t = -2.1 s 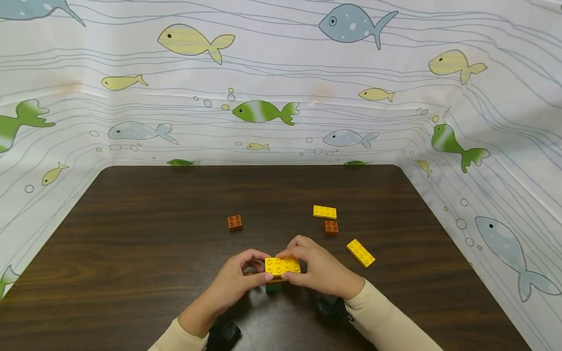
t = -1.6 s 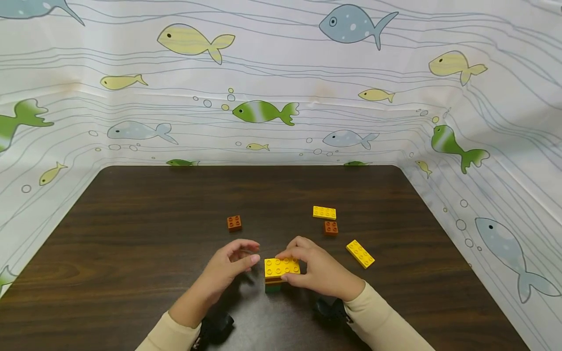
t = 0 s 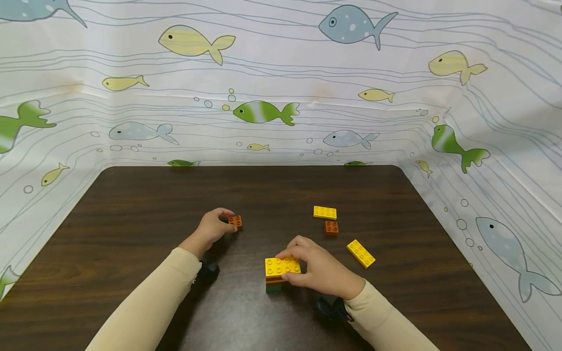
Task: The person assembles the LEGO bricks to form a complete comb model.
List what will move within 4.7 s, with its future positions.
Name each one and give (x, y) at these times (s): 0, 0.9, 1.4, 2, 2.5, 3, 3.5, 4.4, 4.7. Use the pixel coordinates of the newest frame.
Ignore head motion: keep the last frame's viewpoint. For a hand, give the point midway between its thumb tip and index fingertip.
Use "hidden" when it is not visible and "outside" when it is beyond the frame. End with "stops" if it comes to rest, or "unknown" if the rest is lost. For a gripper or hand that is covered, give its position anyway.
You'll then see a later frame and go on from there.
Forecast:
brown square LEGO brick: (235, 222) (237, 221) (245, 224) (258, 245) (265, 261) (272, 264) stops
left hand: (229, 224) (232, 223) (240, 227) (254, 249) (262, 265) (269, 269) stops

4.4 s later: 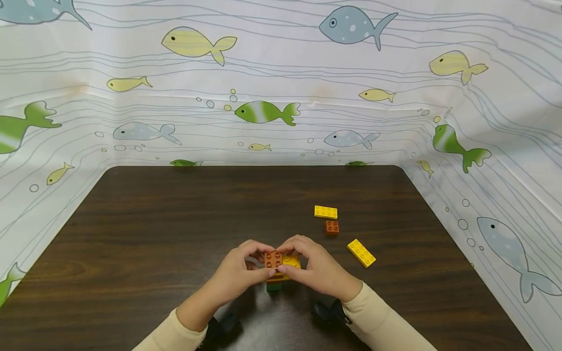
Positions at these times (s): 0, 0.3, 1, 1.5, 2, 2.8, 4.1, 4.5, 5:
flat yellow LEGO plate: (362, 253) (362, 253) (362, 253) (362, 253) (362, 253) (361, 252) (332, 238) (310, 243) (292, 252)
right hand: (272, 264) (273, 264) (273, 265) (305, 241) (349, 232) (357, 251) (329, 242) (308, 248) (289, 255)

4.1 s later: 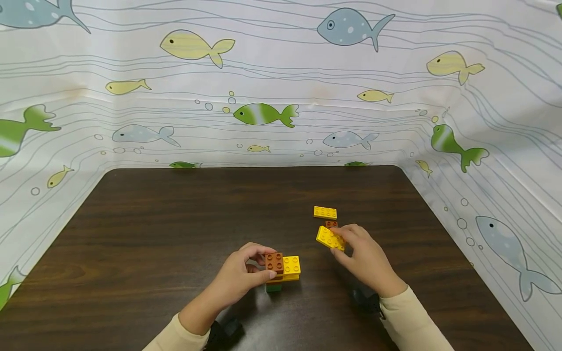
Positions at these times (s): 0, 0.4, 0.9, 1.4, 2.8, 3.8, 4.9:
flat yellow LEGO plate: (332, 239) (310, 245) (292, 254) (282, 260) stops
right hand: (328, 243) (308, 249) (288, 257) (279, 263) (278, 263) (279, 264) (317, 222)

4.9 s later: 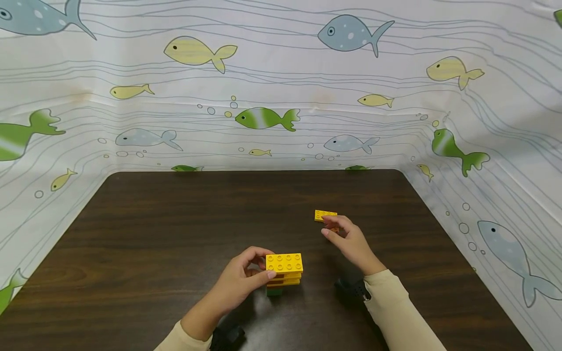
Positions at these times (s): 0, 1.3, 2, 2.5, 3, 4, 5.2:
brown square LEGO brick: hidden (332, 231) (317, 229) (299, 241) (286, 254) (277, 260) (276, 260)
right hand: (318, 226) (326, 233) (309, 232) (292, 243) (277, 257) (268, 264) (270, 264)

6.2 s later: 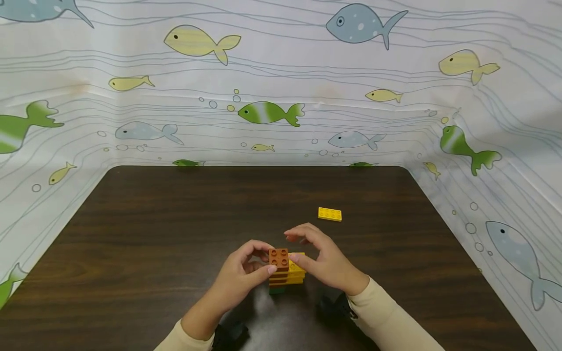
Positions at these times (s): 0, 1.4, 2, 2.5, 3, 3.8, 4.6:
flat yellow LEGO plate: (330, 214) (328, 213) (324, 211) (316, 212) (308, 227) (296, 252) (291, 259)
right hand: (283, 247) (324, 214) (322, 213) (312, 214) (304, 231) (291, 256) (287, 262)

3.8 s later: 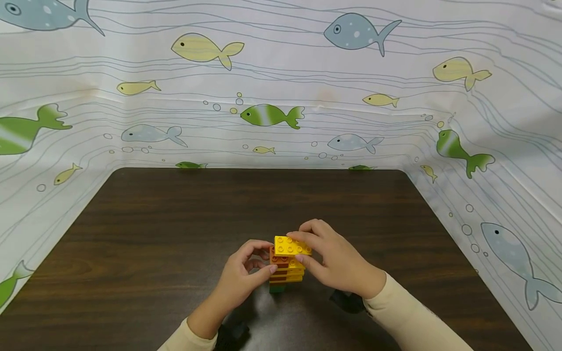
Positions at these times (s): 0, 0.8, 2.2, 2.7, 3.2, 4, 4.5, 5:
left hand: (269, 259) (269, 260) (267, 255) (267, 255) (267, 254) (264, 254) (265, 269) (268, 273)
right hand: (288, 250) (283, 256) (282, 257) (282, 257) (282, 256) (293, 251) (294, 269) (290, 270)

